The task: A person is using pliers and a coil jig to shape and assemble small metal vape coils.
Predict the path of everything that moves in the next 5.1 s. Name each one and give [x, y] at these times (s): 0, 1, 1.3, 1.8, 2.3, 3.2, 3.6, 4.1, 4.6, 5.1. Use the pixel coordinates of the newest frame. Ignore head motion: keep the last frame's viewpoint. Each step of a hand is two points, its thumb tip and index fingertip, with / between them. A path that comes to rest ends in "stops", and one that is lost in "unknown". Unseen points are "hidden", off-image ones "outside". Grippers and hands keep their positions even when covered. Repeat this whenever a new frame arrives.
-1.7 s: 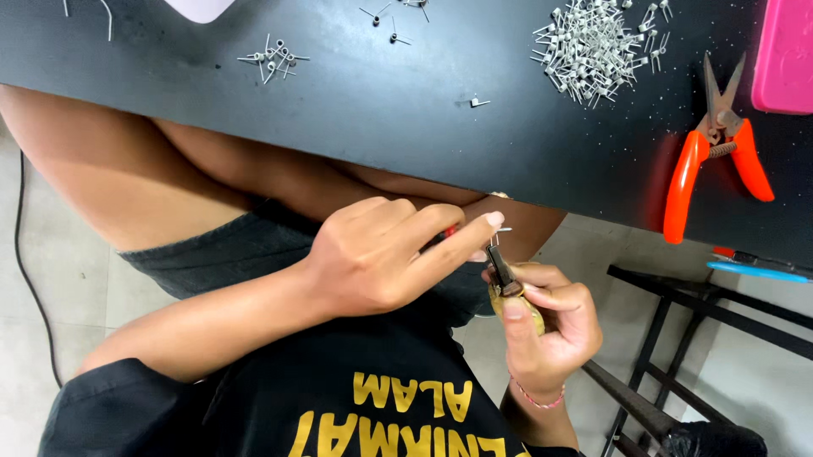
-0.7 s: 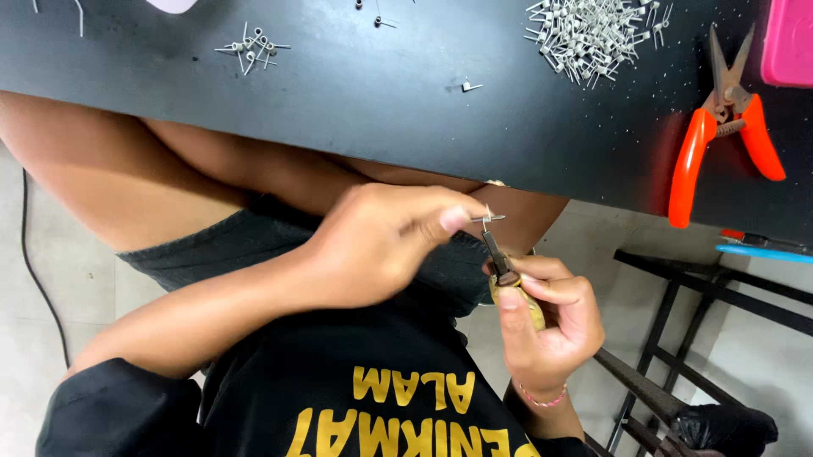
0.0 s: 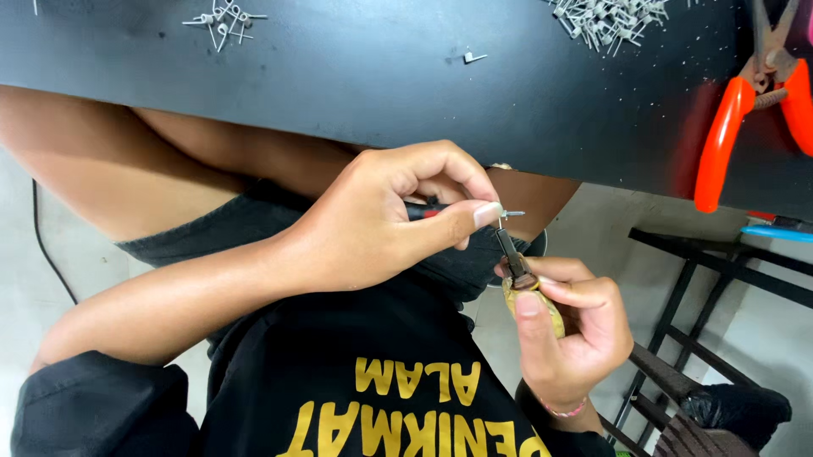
yellow-handled pliers: [525, 286] [537, 302] [534, 315] [512, 322] [515, 307] [510, 304] [498, 302] [496, 298] [488, 299] [503, 297]
red and black coil jig: [432, 212] [437, 277] [495, 324] [478, 305] [453, 303] [390, 276] [392, 232] [406, 227] [497, 224] [411, 238]
small metal coil: [502, 216] [503, 293] [487, 318] [467, 288] [448, 289] [462, 306] [492, 244] [495, 230] [492, 230] [504, 234]
left hand: [493, 209]/[490, 213] [490, 305]/[502, 276] [471, 306]/[476, 302] [461, 284]/[452, 284] [440, 284]/[448, 289] [458, 304]/[447, 313] [471, 242]/[463, 254] [475, 228]/[464, 237] [479, 218]/[472, 234] [482, 235]/[474, 241]
right hand: [523, 296]/[547, 295] [558, 314]/[564, 297] [546, 328]/[551, 317] [518, 348]/[535, 340] [520, 327]/[531, 320] [525, 316]/[536, 308] [515, 323]/[529, 310] [507, 318]/[528, 307] [498, 321]/[521, 305] [514, 324]/[538, 306]

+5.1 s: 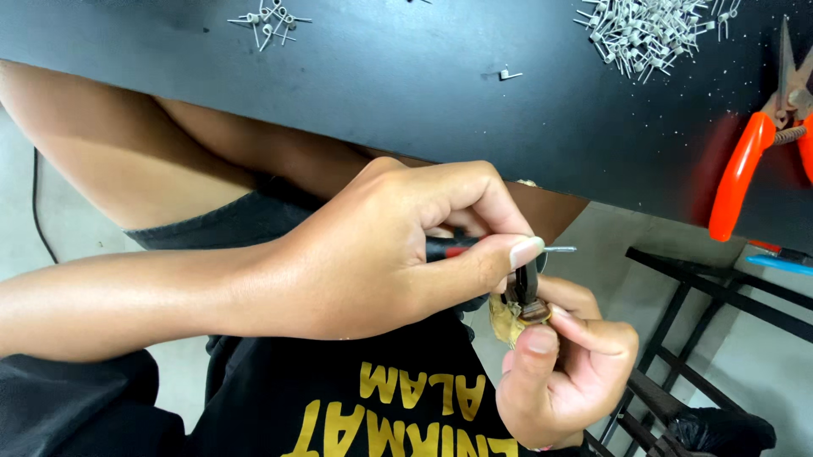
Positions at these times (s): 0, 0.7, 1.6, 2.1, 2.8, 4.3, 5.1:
yellow-handled pliers: [527, 312] [540, 298] [546, 382] [550, 337] [539, 335] [515, 286] [465, 285]
red and black coil jig: [453, 250] [409, 269] [448, 277] [453, 285] [459, 271] [442, 205] [408, 253]
small metal coil: [539, 251] hidden [496, 339] [515, 320] [506, 330] hidden [496, 119]
left hand: [529, 252]/[516, 257] [470, 316]/[519, 276] [467, 370]/[495, 313] [494, 351]/[504, 336] [497, 328]/[531, 315] [463, 215]/[485, 245] [459, 296]/[479, 282]
right hand: [539, 340]/[561, 323] [578, 334]/[586, 311] [508, 359]/[579, 404] [541, 372]/[584, 344] [506, 340]/[549, 326] [492, 296]/[505, 265] [495, 271]/[476, 250]

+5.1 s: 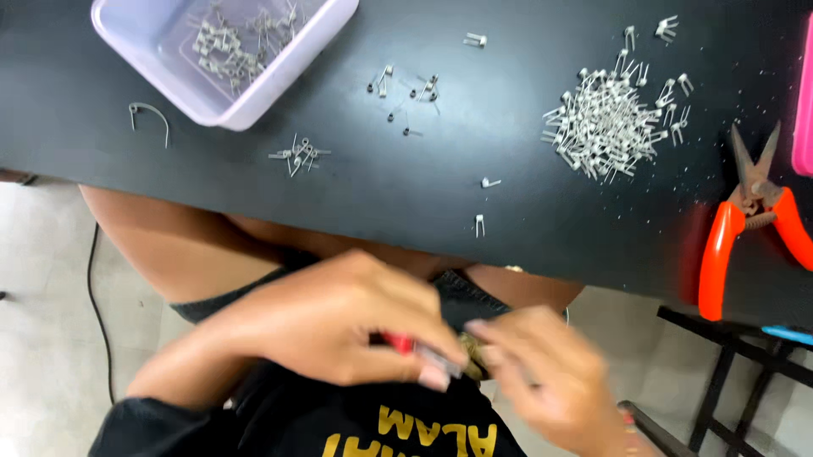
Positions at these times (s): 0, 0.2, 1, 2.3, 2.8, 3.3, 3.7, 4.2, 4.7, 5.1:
red and black coil jig: [401, 343] [416, 349] [426, 326] [425, 329] [425, 336] [415, 342] [412, 347] [405, 354] [406, 356] [398, 313]
small metal coil: [480, 222] [480, 222] [480, 222] [473, 224] [543, 283] [586, 228] hidden hidden hidden hidden
small metal coil: [486, 183] [486, 183] [486, 183] [486, 183] [486, 183] [486, 183] [486, 183] [477, 178] [478, 184] [490, 227]
left hand: [444, 384]/[463, 370] [447, 391]/[463, 375] [455, 360]/[467, 348] [451, 359]/[462, 348] [451, 366]/[459, 357] [444, 375]/[452, 362] [439, 382]/[447, 369] [435, 390]/[444, 375] [434, 390]/[443, 375] [440, 337]/[453, 307]
right hand: [491, 351]/[474, 329] [519, 254]/[503, 235] [518, 237]/[499, 219] [482, 233]/[469, 209] [564, 292]/[558, 281] [620, 207]/[605, 232] [548, 196]/[541, 181] [497, 183]/[473, 180] [489, 174]/[486, 177] [496, 214]/[490, 228]

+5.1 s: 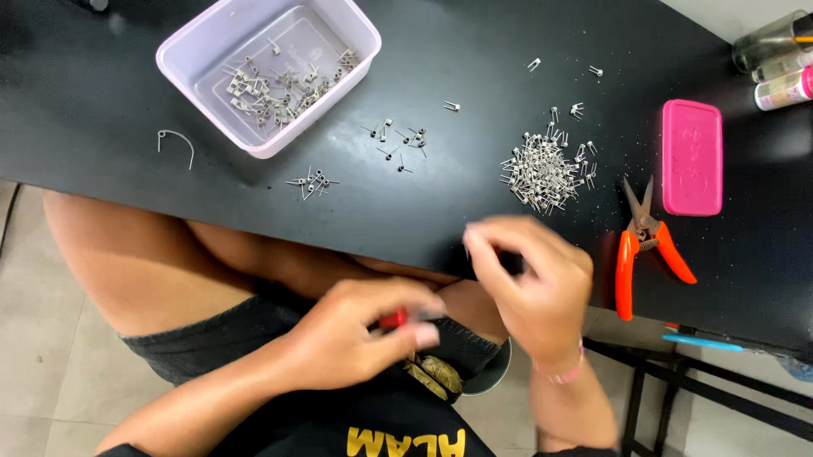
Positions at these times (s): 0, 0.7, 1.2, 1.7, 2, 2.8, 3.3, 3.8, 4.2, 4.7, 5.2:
yellow-handled pliers: [432, 373] [432, 373] [432, 373] [418, 379] [478, 368] [495, 348] [482, 348] [485, 351] [483, 353] [482, 358] [476, 350]
red and black coil jig: [394, 319] [427, 333] [415, 309] [480, 295] [483, 290] [484, 287] [475, 285] [476, 287] [434, 285] [471, 300] [478, 294]
small metal coil: [467, 245] [482, 337] [467, 315] [473, 296] [477, 292] [475, 289] [467, 286] [468, 289] [456, 283] [465, 298] [466, 292]
left hand: [432, 336]/[440, 311] [451, 338]/[460, 326] [463, 310]/[467, 304] [470, 292]/[468, 298] [471, 288]/[472, 299] [468, 293]/[477, 290] [461, 288]/[467, 289] [463, 291]/[465, 294] [448, 288]/[456, 261] [459, 302]/[461, 309] [463, 297]/[464, 299]
right hand: [476, 232]/[472, 243] [492, 335]/[486, 328] [489, 331]/[494, 292] [418, 391]/[412, 350] [498, 373]/[479, 334] [499, 358]/[513, 358] [488, 359]/[501, 354] [490, 359]/[505, 357] [487, 367]/[500, 361] [501, 357]/[503, 348] [501, 349]/[496, 340]

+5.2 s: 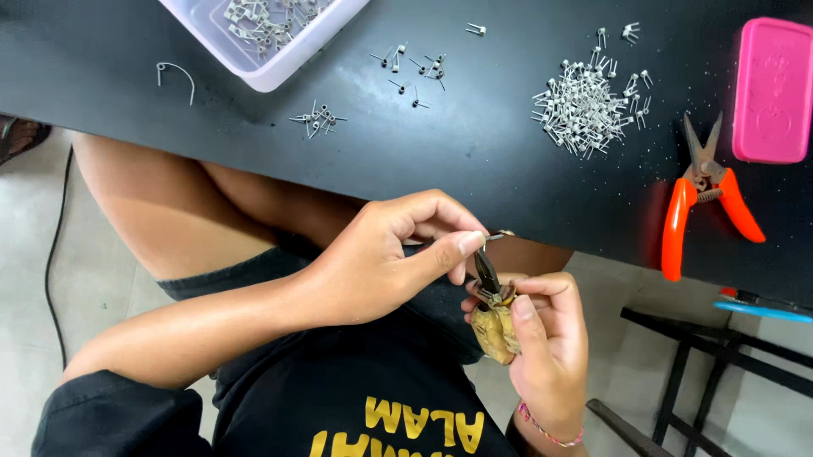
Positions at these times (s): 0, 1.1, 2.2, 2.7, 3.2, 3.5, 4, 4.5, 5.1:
yellow-handled pliers: [494, 303] [519, 296] [519, 301] [520, 307] [520, 311] [521, 308] [521, 319] [525, 319] [519, 312]
red and black coil jig: [493, 237] [517, 231] [514, 232] [512, 225] [515, 230] [454, 229] [502, 259] [463, 262] [505, 254]
small metal coil: [484, 240] [507, 239] [510, 237] [507, 228] [507, 233] [500, 232] [498, 264] [508, 266] [503, 257]
left hand: [475, 240]/[478, 244] [494, 240]/[508, 240] [490, 233]/[508, 235] [495, 223]/[502, 214] [498, 231]/[502, 212] [495, 238]/[500, 215] [465, 245]/[499, 270] [501, 277]/[505, 246] [486, 268]/[487, 254]
right hand: [521, 302]/[516, 293] [529, 308]/[541, 307] [518, 315]/[540, 311] [517, 318]/[536, 327] [516, 325]/[540, 334] [515, 322]/[538, 331] [516, 336]/[542, 338] [525, 332]/[548, 332] [523, 323]/[544, 326]

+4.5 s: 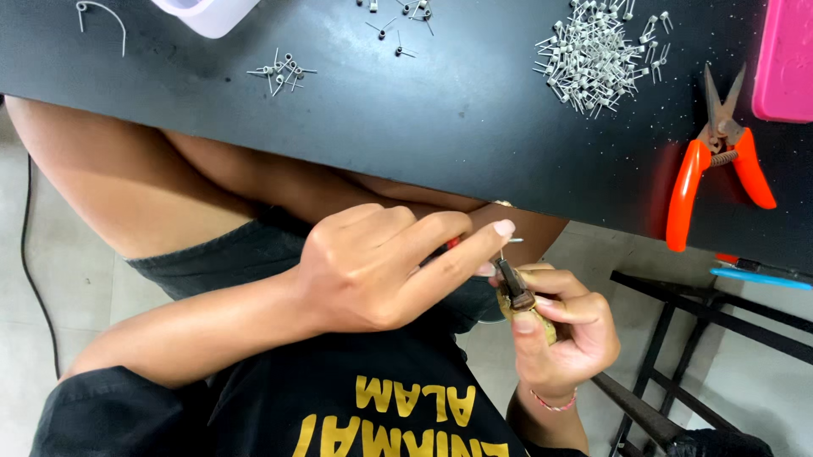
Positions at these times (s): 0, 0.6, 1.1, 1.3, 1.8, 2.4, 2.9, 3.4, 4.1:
yellow-handled pliers: [521, 303] [517, 295] [511, 291] [514, 286] [517, 296] [514, 294] [511, 296] [516, 299] [518, 310]
red and black coil jig: [452, 242] [500, 232] [494, 223] [484, 226] [451, 236] [455, 234] [481, 237] [508, 234] [438, 233]
small metal coil: [503, 244] [497, 233] [488, 227] [491, 226] [501, 235] [497, 233] [491, 238] [500, 237] [501, 241]
left hand: [495, 260]/[500, 224] [478, 248]/[479, 232] [460, 230]/[485, 216] [463, 225]/[500, 229] [488, 252]/[499, 214] [480, 248]/[482, 225] [464, 225]/[490, 237] [486, 235]/[495, 225] [495, 237]/[491, 235]
right hand: [520, 313]/[544, 311] [517, 302]/[539, 304] [508, 298]/[532, 306] [513, 293]/[532, 298] [516, 305]/[537, 307] [517, 302]/[536, 303] [509, 307]/[534, 309] [514, 306]/[537, 312] [516, 320]/[541, 324]

